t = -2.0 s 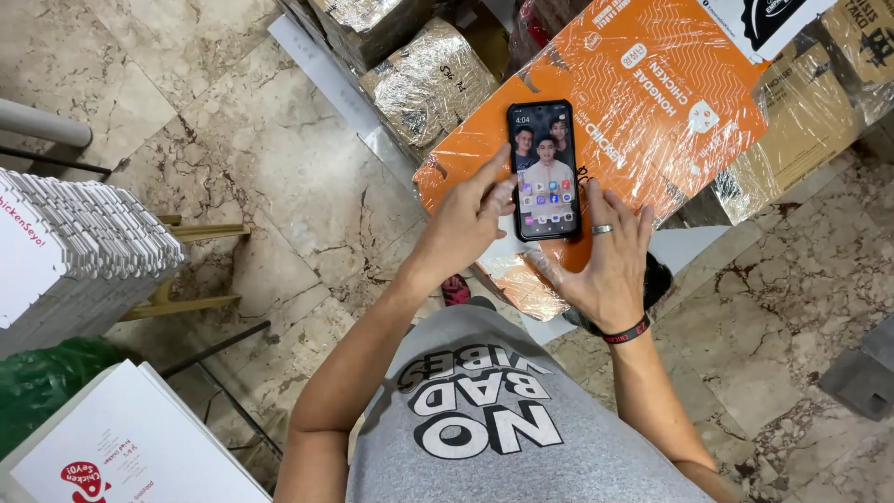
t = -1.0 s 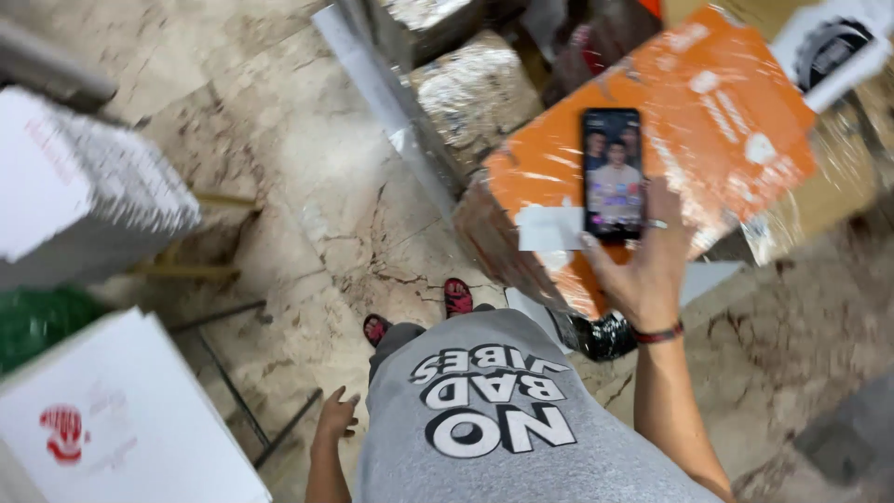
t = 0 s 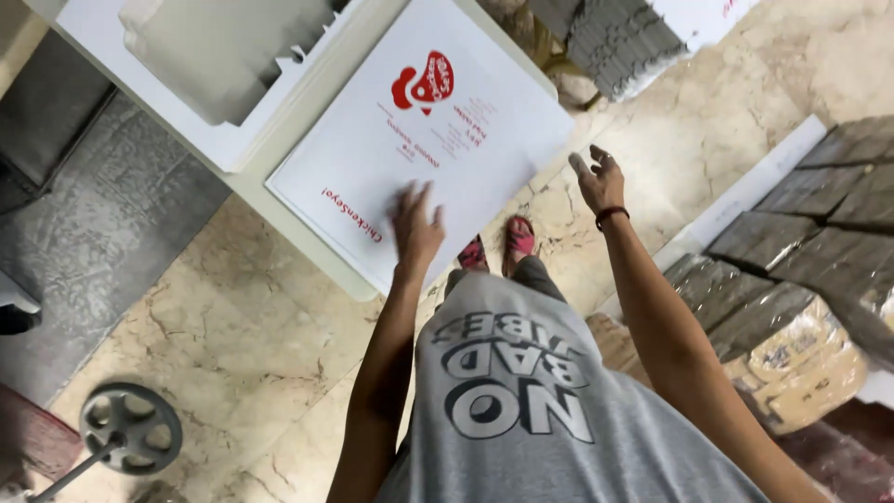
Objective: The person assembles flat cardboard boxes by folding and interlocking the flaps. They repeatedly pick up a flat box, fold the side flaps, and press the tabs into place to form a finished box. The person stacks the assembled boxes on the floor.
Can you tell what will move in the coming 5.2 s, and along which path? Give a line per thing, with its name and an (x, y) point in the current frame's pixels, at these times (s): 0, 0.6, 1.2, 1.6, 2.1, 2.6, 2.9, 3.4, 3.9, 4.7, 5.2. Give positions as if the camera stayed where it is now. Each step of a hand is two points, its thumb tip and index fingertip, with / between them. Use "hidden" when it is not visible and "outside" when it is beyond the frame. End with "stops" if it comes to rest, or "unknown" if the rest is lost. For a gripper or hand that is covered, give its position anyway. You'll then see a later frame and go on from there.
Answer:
left hand: (441, 207)/(430, 181) (390, 248)/(360, 243) (482, 117)/(454, 78) (350, 177)/(308, 169) (312, 169)/(293, 168) (293, 134)/(289, 134) (293, 160)/(283, 159) (307, 152)/(291, 149) (320, 158)/(295, 143) stops
right hand: (569, 153)/(594, 149) (521, 84)/(521, 90) (553, 126)/(546, 127) (535, 118)/(531, 89) (527, 117)/(529, 89) (527, 106)/(534, 96) (531, 117)/(538, 102) (545, 129)/(550, 109) (543, 125)/(552, 107) stops

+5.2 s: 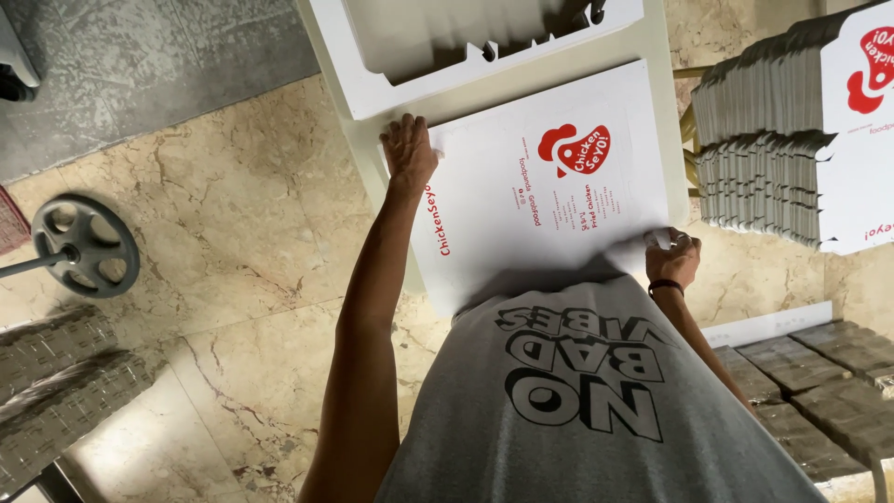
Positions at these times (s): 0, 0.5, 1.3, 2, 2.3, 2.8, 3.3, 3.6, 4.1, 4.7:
white ChickenSeyo printed box blank: (542, 190) (542, 187) (526, 188) (521, 221) (520, 217) (518, 202) (515, 198) (508, 214) (495, 204) (500, 222)
left hand: (435, 150)/(421, 129) (437, 149)/(428, 129) (492, 138)/(489, 110) (502, 187)/(492, 150) (455, 306)/(457, 296) (456, 310)/(428, 293) (464, 313)/(431, 301) (433, 316)/(413, 307) (376, 330)/(382, 318) (366, 339)/(372, 327)
right hand: (652, 240)/(670, 233) (651, 237)/(671, 230) (650, 242)/(669, 233) (648, 283)/(643, 282) (648, 278)/(637, 274) (660, 266)/(648, 253) (659, 278)/(683, 254) (650, 330)/(663, 297) (659, 273)/(658, 258) (615, 256)/(625, 247)

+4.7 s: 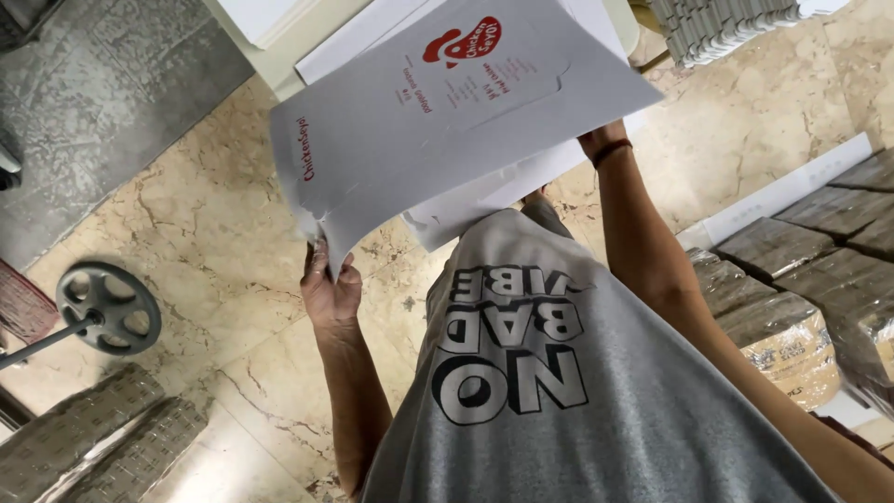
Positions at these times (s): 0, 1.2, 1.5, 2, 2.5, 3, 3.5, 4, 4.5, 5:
white ChickenSeyo printed box blank: (454, 119) outside outside outside stops
bunch of white ChickenSeyo die-cut sheets: hidden (458, 99) (458, 99) (458, 99) (458, 99) (458, 99) (485, 94) (491, 77) (479, 61) (476, 70)
left hand: (322, 244)/(325, 230) (566, 53)/(502, 14) outside outside outside (617, 7)/outside (402, 134)/(368, 131) (344, 75)/(312, 45) (320, 73)/(321, 29) (323, 68)/(327, 47)

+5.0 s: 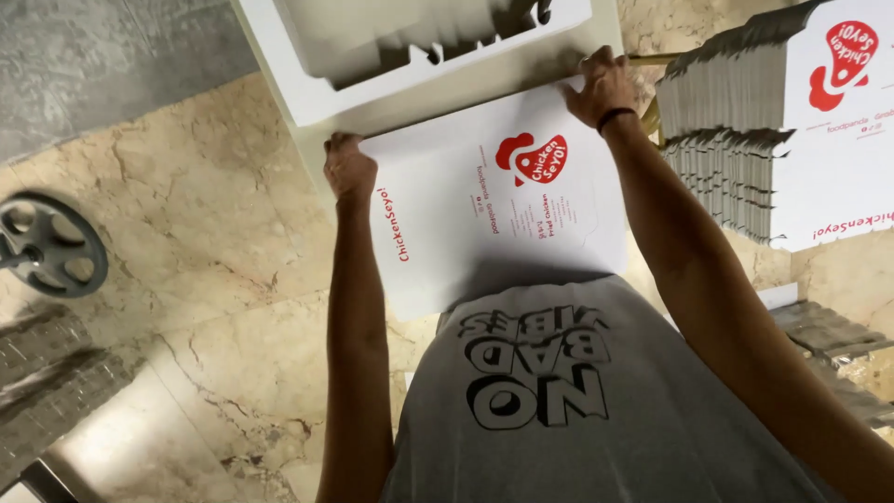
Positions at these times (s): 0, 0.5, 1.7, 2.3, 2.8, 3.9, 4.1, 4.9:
left hand: (352, 164)/(362, 145) (364, 233)/(356, 228) (382, 165)/(372, 147) (380, 167)/(372, 152) (377, 164)/(370, 146) (381, 167)/(378, 142) (399, 166)/(393, 141) (498, 122)/(488, 113)
right hand: (557, 91)/(579, 74) (609, 186)/(612, 180) (591, 188)/(614, 170) (591, 190)/(615, 173) (591, 190)/(613, 171) (590, 190)/(610, 177) (593, 189)/(610, 175) (620, 239)/(606, 239)

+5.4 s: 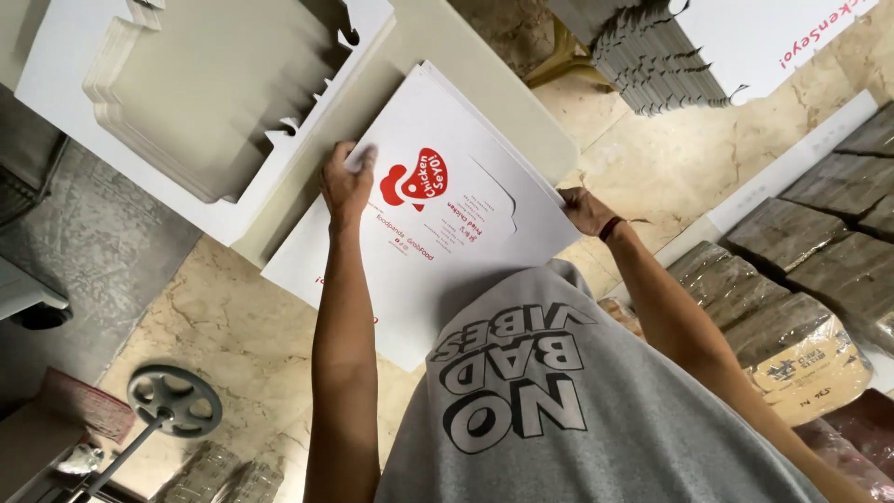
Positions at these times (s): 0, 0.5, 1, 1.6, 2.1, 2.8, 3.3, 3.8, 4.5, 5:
bunch of white ChickenSeyo die-cut sheets: (436, 217) (438, 210) (409, 235) (419, 217) (407, 216) (414, 218) (403, 231) (408, 227) (408, 242) (438, 226)
left hand: (370, 142)/(357, 143) (370, 148)/(361, 133) (367, 178)/(344, 149) (404, 323)/(372, 325) (489, 206)/(418, 173) (476, 195)/(457, 131) (445, 174)/(439, 142) (442, 208)/(429, 152) (428, 280)/(430, 244) (458, 300)/(463, 262)
right hand: (552, 208)/(548, 210) (576, 188)/(589, 179) (526, 226)/(535, 223) (541, 204)/(554, 192) (548, 201)/(554, 196) (465, 89)/(480, 103) (413, 110)/(426, 110) (409, 153)/(421, 145) (534, 240)/(557, 220) (610, 221)/(602, 217)

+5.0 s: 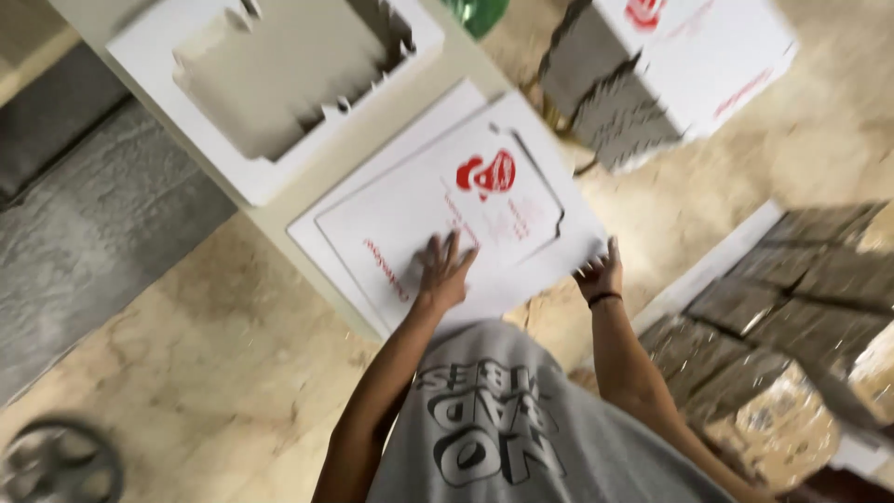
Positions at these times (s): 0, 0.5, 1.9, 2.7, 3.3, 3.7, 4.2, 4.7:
left hand: (468, 287)/(474, 250) (500, 266)/(512, 212) (487, 267)/(511, 220) (490, 270)/(508, 223) (460, 300)/(488, 268) (446, 296)/(486, 272) (437, 309)/(461, 266) (426, 301)/(444, 242)
right hand: (600, 236)/(591, 240) (562, 218)/(567, 208) (518, 267)/(532, 283) (526, 261)/(530, 262) (501, 289)/(504, 291) (504, 290)/(504, 290) (460, 326)/(461, 329) (452, 335)/(452, 336)

